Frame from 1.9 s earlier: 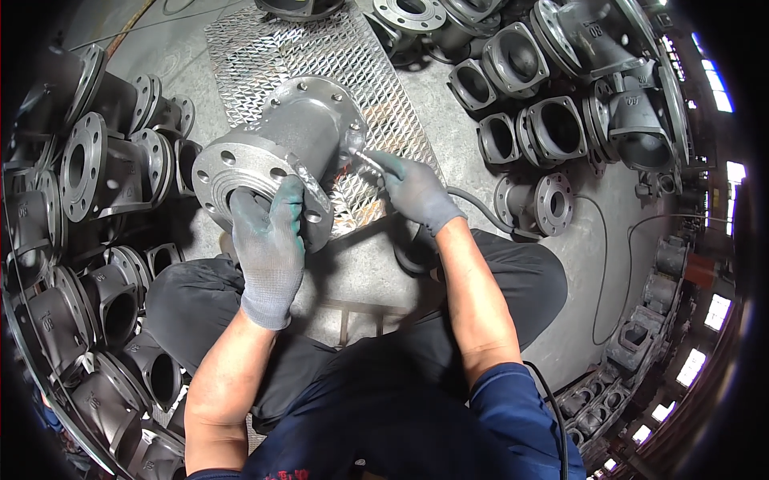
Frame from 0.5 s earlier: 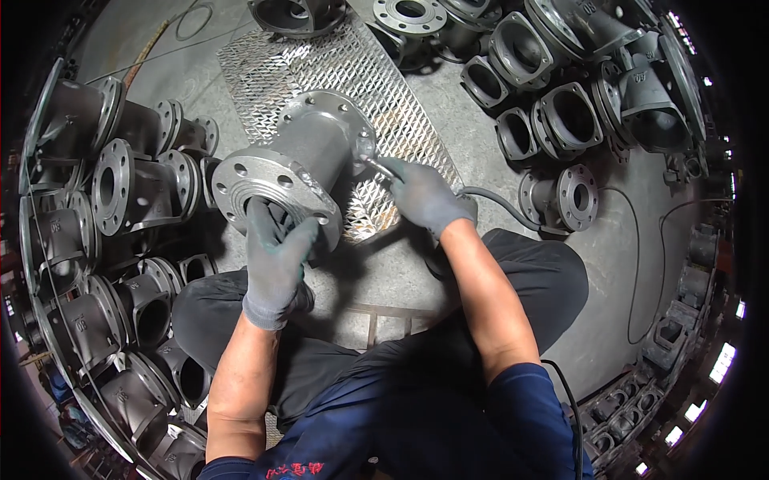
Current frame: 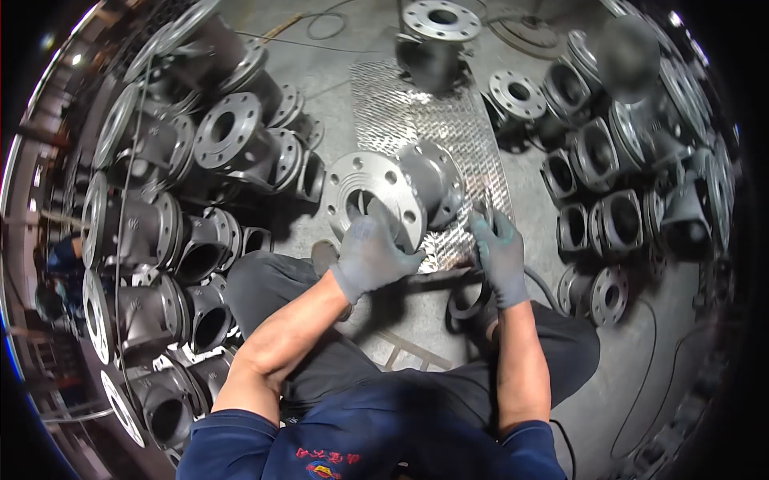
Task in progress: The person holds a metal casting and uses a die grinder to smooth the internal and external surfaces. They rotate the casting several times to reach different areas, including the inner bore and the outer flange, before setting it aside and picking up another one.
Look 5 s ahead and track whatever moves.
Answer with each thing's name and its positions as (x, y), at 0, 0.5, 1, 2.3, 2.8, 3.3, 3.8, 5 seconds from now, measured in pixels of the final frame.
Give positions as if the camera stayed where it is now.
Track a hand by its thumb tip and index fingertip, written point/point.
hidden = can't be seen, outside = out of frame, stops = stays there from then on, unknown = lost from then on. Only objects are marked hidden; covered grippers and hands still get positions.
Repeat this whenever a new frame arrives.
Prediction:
flanged metal valve casting: (394, 198) (445, 246) (458, 257) (197, 99) (191, 113) stops
flanged metal valve casting: (435, 46) (435, 46) (435, 46) (435, 46) (435, 46) (439, 38) (448, 164) (451, 264)
pneumatic die grinder with hose: (489, 216) (506, 248) (517, 257) (444, 115) (609, 194) (621, 219) (600, 224) (508, 242)
left hand: (419, 255)/(385, 213) (406, 231)/(376, 195) (395, 243)/(391, 250) (140, 118)/(151, 116) (379, 71)/(363, 44) (446, 46)/(444, 23) (441, 185)/(454, 164) (422, 248)/(435, 234)
right hand: (474, 221)/(477, 211) (471, 244)/(472, 232) (491, 248)/(482, 251) (411, 133)/(418, 126) (600, 198)/(605, 176) (602, 210)/(606, 196) (583, 225)/(592, 203) (495, 241)/(499, 242)

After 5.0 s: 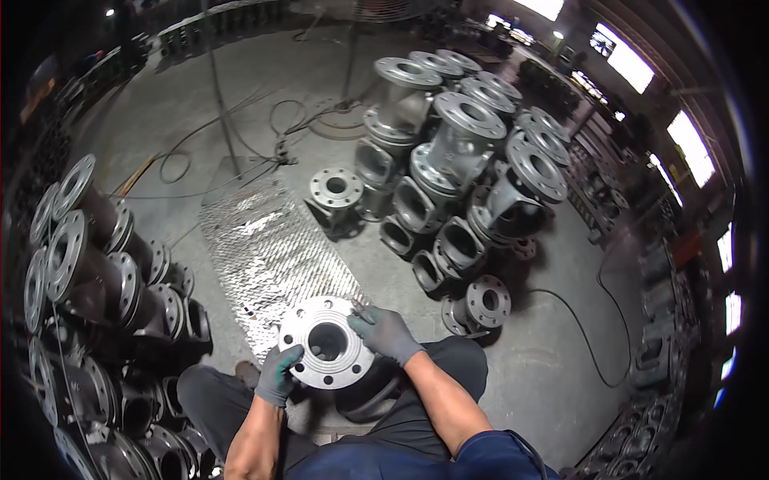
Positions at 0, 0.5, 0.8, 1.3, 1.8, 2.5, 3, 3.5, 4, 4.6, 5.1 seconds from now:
flanged metal valve casting: (329, 350) (270, 337) (291, 325) (301, 327) (303, 332) (302, 337) (298, 334) (300, 333) (300, 333) (291, 329) (287, 342)
pneumatic die grinder with hose: (364, 314) (336, 317) (342, 304) (350, 316) (356, 302) (364, 309) (349, 323) (336, 336) (332, 333) (330, 338) (370, 333)
left hand: (297, 348)/(305, 334) (315, 340)/(306, 335) (319, 336)/(306, 316) (260, 339)/(257, 323) (256, 336)/(252, 318) (254, 347)/(262, 347) (259, 350)/(264, 349) (259, 354)/(262, 349) (257, 351)/(263, 349) (257, 352)/(254, 341) (257, 363)/(245, 346)
right hand: (351, 320)/(359, 318) (323, 319)/(333, 332) (334, 306)/(336, 320) (344, 312)/(340, 326) (338, 312)/(338, 316) (360, 335)/(352, 321) (372, 352)/(369, 350) (355, 348)/(354, 339) (352, 343)/(349, 334) (351, 349)/(350, 338) (374, 339)/(369, 331)

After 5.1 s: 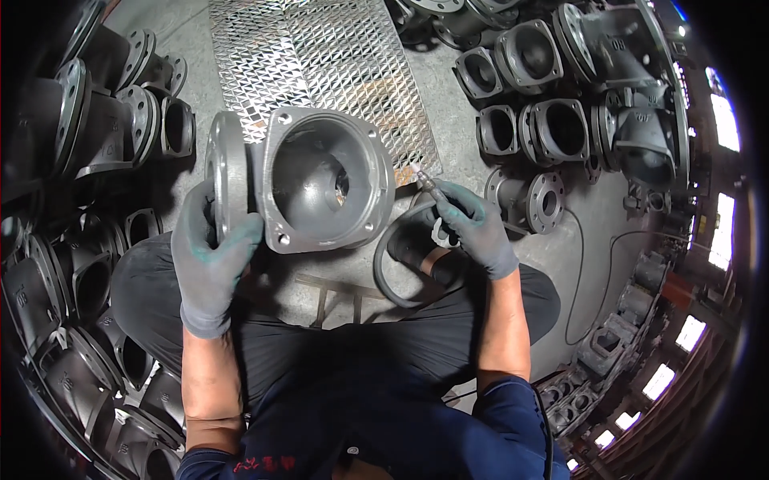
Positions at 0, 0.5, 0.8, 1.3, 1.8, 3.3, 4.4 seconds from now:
flanged metal valve casting: (308, 180) (307, 183) (294, 193) (276, 198) (285, 196) (316, 192) (301, 190)
pneumatic die grinder with hose: (435, 192) (413, 213) (427, 202) (413, 190) (397, 177) (394, 252) (336, 197)
left hand: (253, 223)/(234, 185) (254, 223)/(232, 184) (295, 240)/(253, 188) (315, 250)/(262, 203) (318, 256)/(259, 198) (286, 268)/(245, 195) (272, 264)/(231, 194)
right hand: (440, 205)/(431, 188) (421, 231)/(412, 214) (446, 219)/(435, 194) (368, 198)/(375, 194) (426, 180)/(424, 170) (417, 273)/(395, 241) (367, 219)/(347, 183)

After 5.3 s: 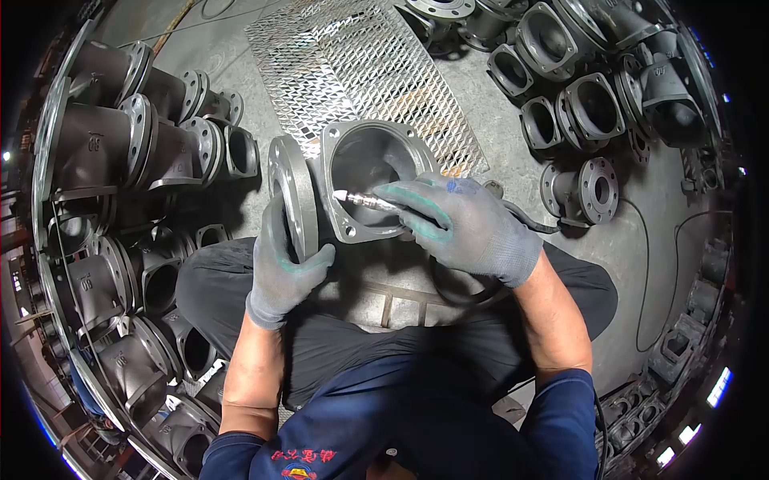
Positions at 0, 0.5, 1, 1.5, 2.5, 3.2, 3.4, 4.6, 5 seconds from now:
flanged metal valve casting: (354, 186) (355, 187) (363, 183) (325, 178) (353, 183) (351, 155) (348, 155) (352, 158) (322, 178)
pneumatic die grinder with hose: (375, 203) (414, 218) (492, 172) (461, 174) (459, 200) (476, 171) (472, 174) (477, 180) (471, 185)
left hand: (326, 251)/(291, 192) (330, 254)/(291, 190) (336, 259)/(297, 182) (298, 239)/(282, 207) (323, 257)/(285, 199) (361, 240)/(311, 173) (353, 209)/(317, 170) (358, 224)/(339, 149) (299, 196)/(282, 175)
right hand: (411, 224)/(383, 194) (439, 226)/(416, 198) (498, 190)/(493, 165) (472, 190)/(465, 172) (456, 198)/(450, 177) (480, 185)/(477, 169) (479, 188)/(475, 169) (480, 197)/(479, 171) (474, 204)/(471, 174)

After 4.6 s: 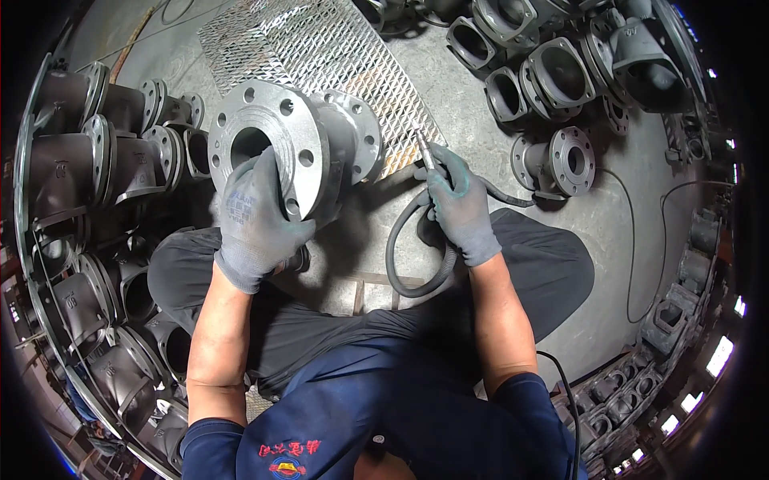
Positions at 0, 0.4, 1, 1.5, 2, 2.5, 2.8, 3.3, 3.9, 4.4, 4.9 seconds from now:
flanged metal valve casting: (294, 150) (268, 172) (260, 199) (281, 179) (259, 168) (213, 233) (209, 228) (196, 226) stops
pneumatic die grinder with hose: (428, 158) (420, 164) (390, 153) (381, 86) (390, 90) (385, 112) (370, 114) (388, 76) (608, 64) (532, 21) (564, 30)
left hand: (302, 215)/(274, 143) (241, 194)/(226, 176) (229, 228)/(209, 203) (289, 217)/(250, 187) (242, 193)/(222, 155) (206, 233)/(187, 233) (226, 228)/(200, 229) (209, 219)/(183, 217) (421, 292)/(415, 287) (457, 300)/(461, 294) (415, 90)/(388, 73)
right hand: (431, 176)/(430, 148) (423, 183)/(420, 152) (393, 172)/(392, 146) (389, 113)/(388, 80) (392, 108)/(393, 79) (383, 127)/(386, 101) (371, 132)/(377, 108) (394, 93)/(392, 67) (607, 99)/(605, 59) (541, 40)/(532, 13) (572, 51)/(556, 21)

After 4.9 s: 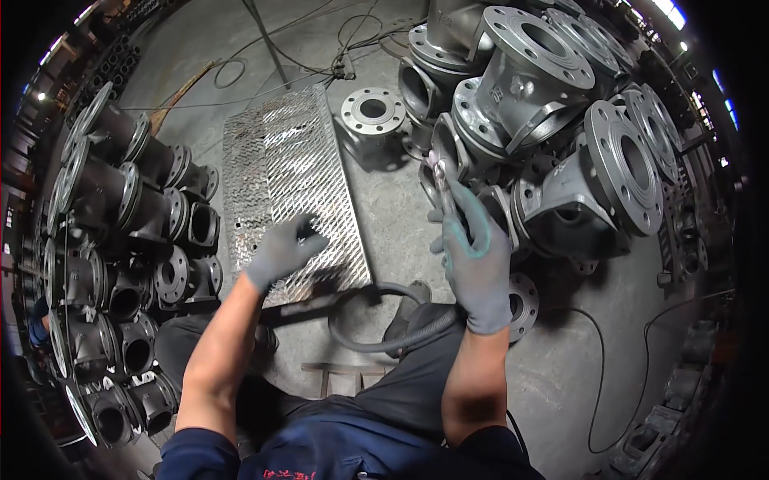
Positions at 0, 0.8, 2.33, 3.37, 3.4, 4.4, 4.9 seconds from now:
flanged metal valve casting: (371, 126) (362, 131) (265, 286) (241, 252) (245, 248) (275, 239) (266, 248)
pneumatic die grinder with hose: (445, 194) (423, 215) (338, 222) (304, 171) (309, 173) (314, 211) (328, 231)
left hand: (325, 241)/(315, 220) (370, 141)/(383, 119) (223, 274)/(227, 269) (256, 289)/(240, 275) (258, 289)/(242, 276) (326, 267)/(316, 253) (230, 274)/(219, 269)
right hand: (443, 219)/(444, 184) (434, 237)/(431, 216) (336, 237)/(340, 215) (290, 174)/(299, 164) (294, 180)/(304, 171) (315, 224)/(314, 211) (328, 239)/(321, 221)

